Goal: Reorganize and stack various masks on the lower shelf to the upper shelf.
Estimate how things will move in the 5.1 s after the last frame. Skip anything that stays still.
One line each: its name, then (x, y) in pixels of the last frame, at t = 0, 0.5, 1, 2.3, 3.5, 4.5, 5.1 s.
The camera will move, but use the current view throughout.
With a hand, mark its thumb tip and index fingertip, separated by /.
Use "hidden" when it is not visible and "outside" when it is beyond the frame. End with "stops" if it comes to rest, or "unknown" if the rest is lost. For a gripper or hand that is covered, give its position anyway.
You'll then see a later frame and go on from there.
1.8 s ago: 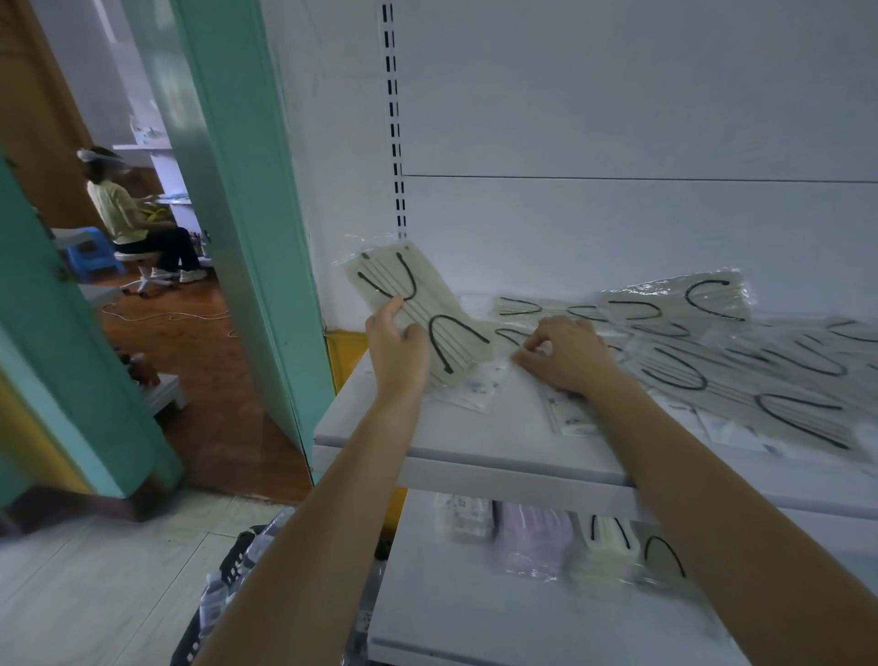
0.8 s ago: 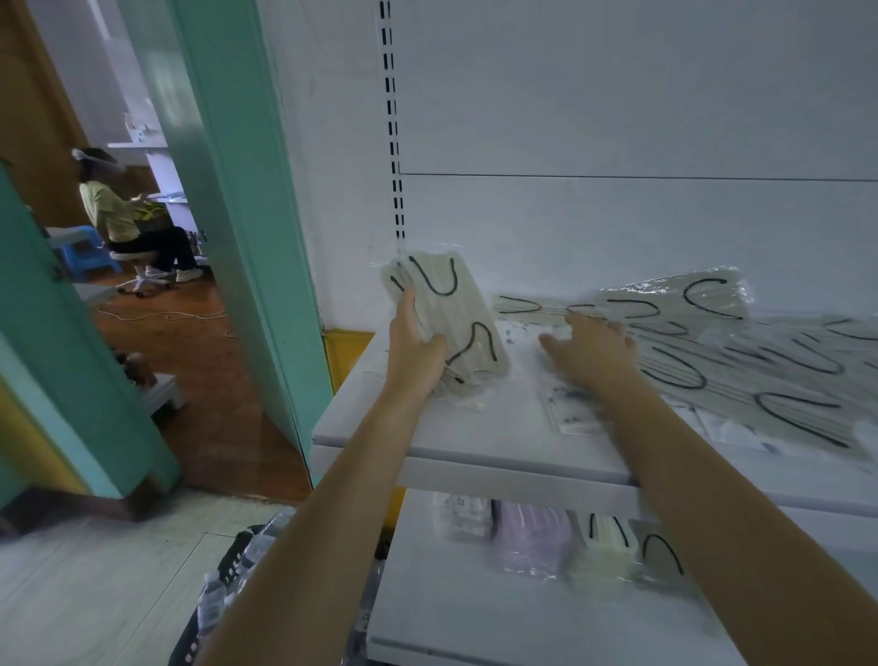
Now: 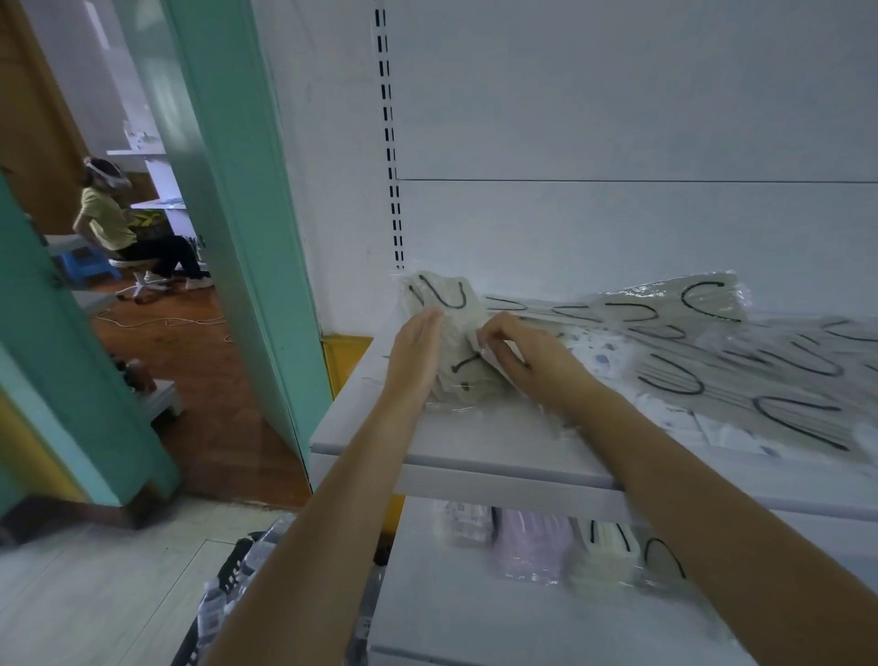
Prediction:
stack of pale green wrapped masks: (454, 334) (446, 321) (487, 274) (652, 590) (610, 511) (610, 557) (610, 557)
left hand: (439, 312)/(456, 314) (444, 337)/(418, 307) (459, 300)/(409, 237) (635, 629)/(614, 585) (597, 571)/(607, 536) (518, 621)/(537, 568) (504, 326)/(515, 310)
right hand: (491, 338)/(483, 339) (458, 365)/(446, 375) (527, 282)/(528, 239) (694, 658)/(692, 613) (674, 595)/(644, 545) (506, 472)/(474, 427) (641, 354)/(653, 330)

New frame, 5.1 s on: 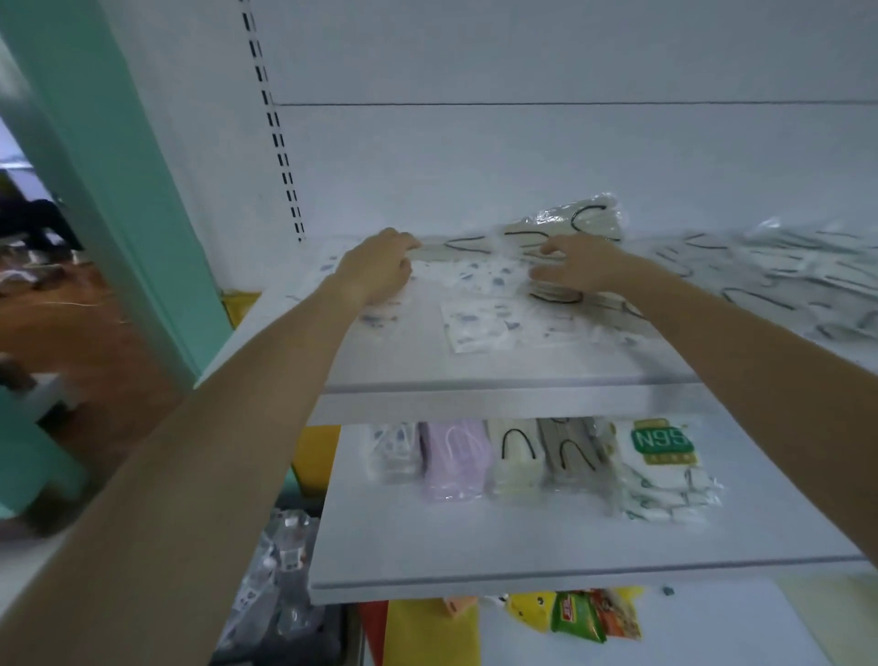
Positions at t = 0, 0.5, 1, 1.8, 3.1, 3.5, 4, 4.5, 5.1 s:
stack of pale green wrapped masks: (460, 247) (478, 222) (481, 186) (495, 201) (524, 188) (493, 190) (499, 187) (489, 162) (556, 167)
left hand: (404, 255)/(416, 239) (439, 252)/(425, 242) (446, 221)/(423, 205) (443, 198)/(455, 231) (466, 229)/(460, 198) (431, 236)/(435, 212) (430, 233)/(443, 211) (416, 217)/(425, 193) (497, 222)/(479, 171)
right hand: (532, 270)/(543, 248) (523, 269)/(525, 250) (519, 251)/(531, 249) (504, 267)/(476, 269) (564, 223)/(570, 215) (539, 255)/(533, 241) (538, 258)/(539, 234) (563, 215)/(560, 210) (566, 189)/(571, 202)

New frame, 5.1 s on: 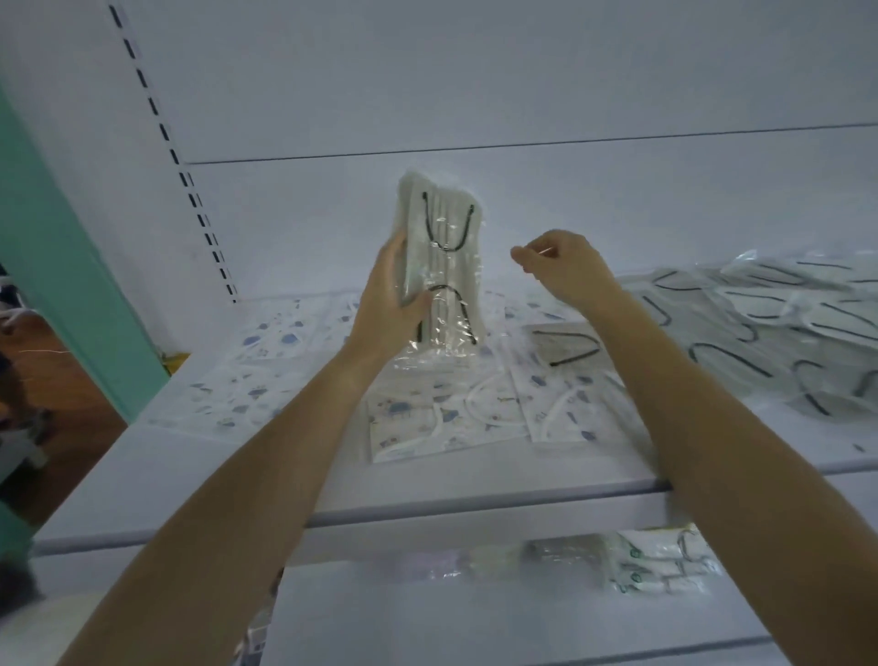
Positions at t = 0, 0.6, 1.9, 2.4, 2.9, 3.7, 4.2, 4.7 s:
stack of pale green wrapped masks: (443, 271) (428, 248) (518, 192) (510, 474) (538, 601) (493, 485) (524, 508) (524, 508)
left hand: (434, 288)/(411, 230) (414, 267)/(407, 228) (514, 216)/(494, 174) (485, 538)/(475, 472) (540, 636)/(515, 604) (508, 541)/(502, 516) (523, 571)/(517, 529) (649, 644)/(664, 587)
right hand: (512, 245)/(521, 257) (557, 339)/(541, 322) (546, 198)/(544, 169) (561, 511)/(513, 452) outside/(556, 608) (556, 526)/(547, 486) (572, 560)/(546, 515) (647, 527)/(596, 493)

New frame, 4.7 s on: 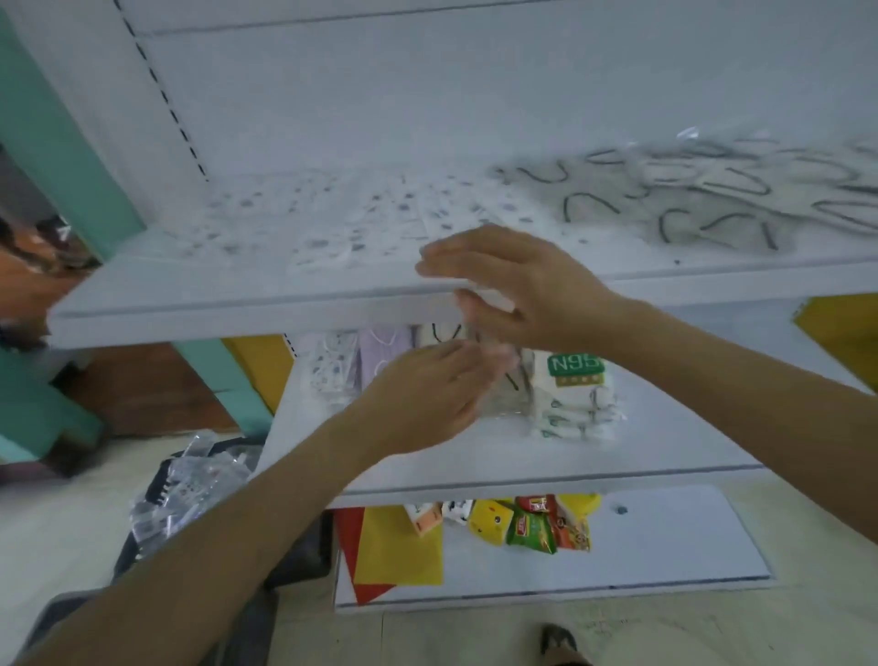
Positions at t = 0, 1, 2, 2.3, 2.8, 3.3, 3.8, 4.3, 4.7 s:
stack of grey wrapped masks: (565, 192) (586, 190) (623, 167) (578, 172) (594, 167) (562, 167) (554, 169) (568, 178) (581, 164)
left hand: (479, 388)/(502, 358) (577, 204)/(549, 164) (564, 182)/(571, 171) (536, 188)/(512, 149) (556, 153)/(557, 155) (538, 192)/(498, 151) (521, 195)/(494, 156) (556, 143)/(531, 149) (549, 130)/(546, 138)
right hand: (454, 280)/(424, 261) (686, 203)/(658, 172) (650, 189)/(606, 179) (652, 227)/(637, 200) (675, 104)/(667, 141) (614, 177)/(609, 178) (636, 141)/(630, 150) (580, 191)/(564, 177) (627, 116)/(611, 133)

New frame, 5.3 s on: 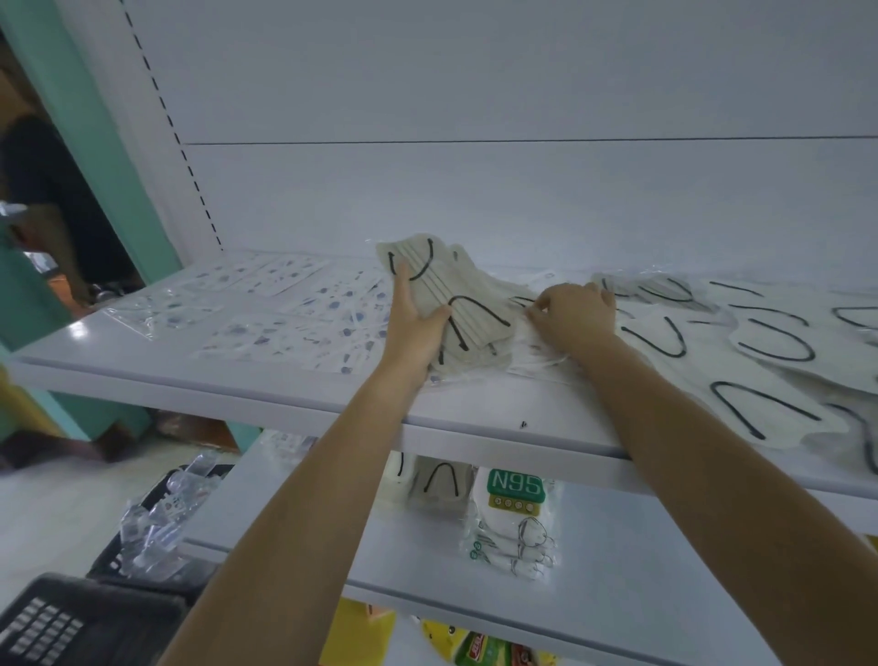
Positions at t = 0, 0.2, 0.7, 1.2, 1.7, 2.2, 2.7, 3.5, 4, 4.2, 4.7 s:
stack of grey wrapped masks: (449, 301) (445, 298) (443, 290) (444, 279) (470, 259) (514, 219) (390, 269) (394, 509) (444, 442) (442, 447) (445, 476)
left hand: (446, 305)/(401, 258) (439, 304)/(409, 269) (445, 321)/(425, 272) (450, 267)/(439, 277) (436, 304)/(402, 229) (452, 239)/(418, 210) (361, 286)/(320, 203) (341, 559)/(358, 529) (423, 472)/(420, 461) (417, 477)/(417, 465) (383, 520)/(387, 498)
right hand: (536, 299)/(542, 310) (523, 297)/(534, 307) (518, 307)/(538, 323) (501, 252)/(523, 270) (487, 289)/(517, 236) (538, 248)/(545, 232) (412, 289)/(436, 226) (399, 566)/(406, 543) (443, 482)/(450, 454) (443, 492)/(446, 469) (432, 539)/(434, 497)

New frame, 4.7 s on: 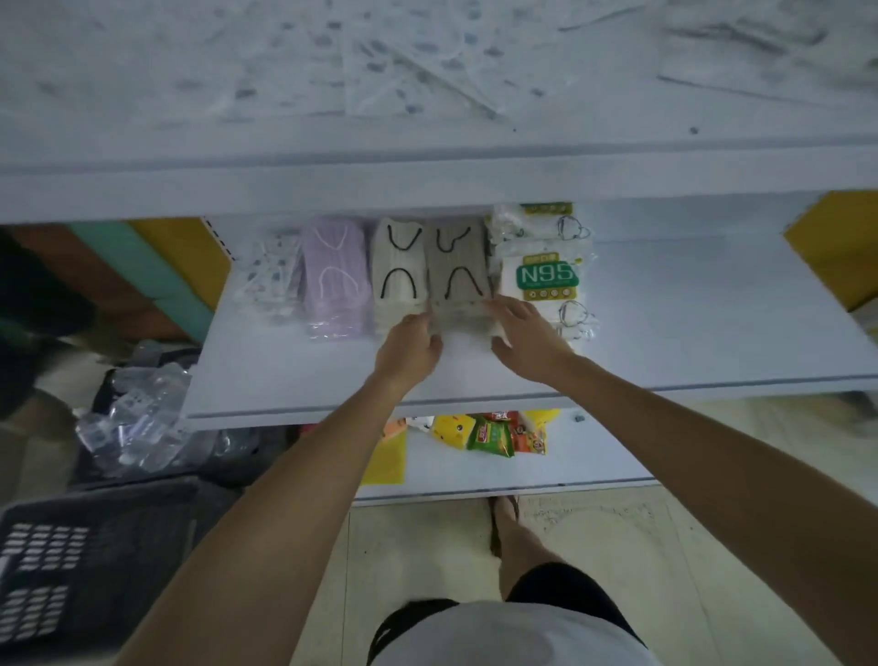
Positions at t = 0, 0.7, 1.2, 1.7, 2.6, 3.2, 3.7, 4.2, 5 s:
stack of cream white wrapped masks: outside outside outside (756, 56) outside outside outside outside outside
left hand: (436, 331)/(428, 313) (833, 161)/(805, 144) outside/(871, 74) (802, 53)/(711, 12) outside outside outside outside outside
right hand: (497, 334)/(485, 296) outside/(851, 41) outside outside outside (813, 15)/(794, 12) outside outside outside

